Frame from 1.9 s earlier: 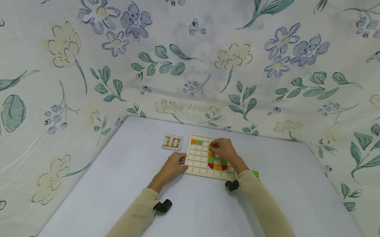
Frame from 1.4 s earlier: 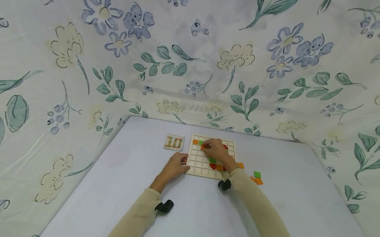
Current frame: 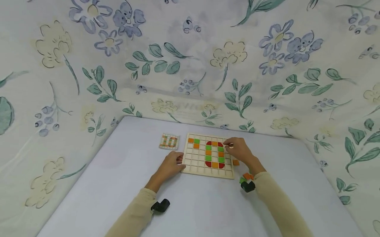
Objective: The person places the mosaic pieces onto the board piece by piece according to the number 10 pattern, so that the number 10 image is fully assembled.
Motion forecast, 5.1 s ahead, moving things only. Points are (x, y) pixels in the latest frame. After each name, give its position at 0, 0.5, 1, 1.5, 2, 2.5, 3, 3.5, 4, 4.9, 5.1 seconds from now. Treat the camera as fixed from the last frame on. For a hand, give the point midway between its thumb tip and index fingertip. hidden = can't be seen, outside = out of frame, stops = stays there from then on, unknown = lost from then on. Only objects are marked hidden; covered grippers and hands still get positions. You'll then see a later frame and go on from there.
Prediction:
green square tile: (253, 171) (253, 171) (251, 169) (251, 165) (233, 155) (208, 151) (197, 151) stops
right hand: (214, 145) (234, 162) (238, 167) (238, 164) (220, 154) (196, 151) (185, 151) (183, 150) (183, 151) (218, 155) (223, 159)

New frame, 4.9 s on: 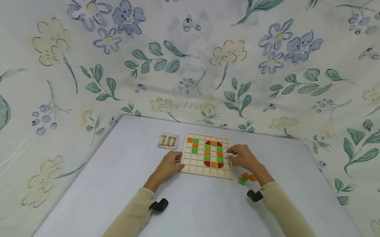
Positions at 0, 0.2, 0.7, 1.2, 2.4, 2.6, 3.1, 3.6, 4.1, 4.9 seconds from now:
orange square tile: (235, 162) (235, 162) (236, 163) (236, 165) (237, 166) (237, 166) (237, 166) (237, 166) (237, 163) (198, 156)
green square tile: (242, 181) (242, 181) (242, 181) (242, 181) (242, 181) (241, 177) (239, 174) stops
right hand: (217, 154) (222, 158) (223, 162) (223, 164) (229, 179) (229, 177) (227, 171) (223, 165) (224, 163) (186, 156)

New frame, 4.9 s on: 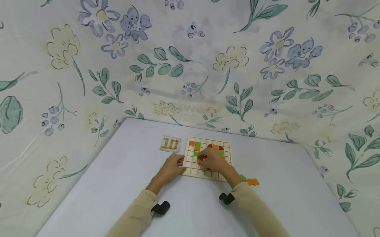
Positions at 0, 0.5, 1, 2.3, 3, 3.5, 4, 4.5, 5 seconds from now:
orange square tile: (255, 182) (255, 182) (255, 182) hidden (256, 178) (231, 166) (206, 165) stops
right hand: (188, 158) (185, 157) (184, 158) (237, 176) (241, 177) (217, 166) (193, 164) (189, 165) (189, 164)

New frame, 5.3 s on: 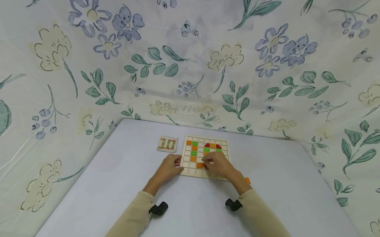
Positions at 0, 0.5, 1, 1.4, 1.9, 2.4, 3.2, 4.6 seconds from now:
green square tile: (240, 176) (240, 176) (239, 176) (239, 174) (215, 166) (193, 164) stops
right hand: (193, 161) (224, 168) (227, 175) (227, 174) (203, 165) (181, 163) (182, 163) (234, 178)

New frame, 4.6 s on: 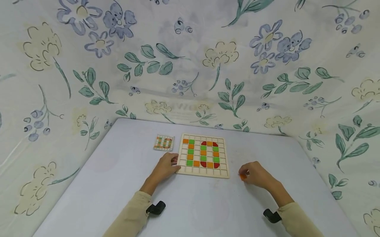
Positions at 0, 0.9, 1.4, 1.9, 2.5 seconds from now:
orange square tile: (243, 176) (217, 164) (195, 162) (184, 161) (183, 162)
right hand: (231, 176) (203, 165) (181, 163) (173, 160) (174, 161)

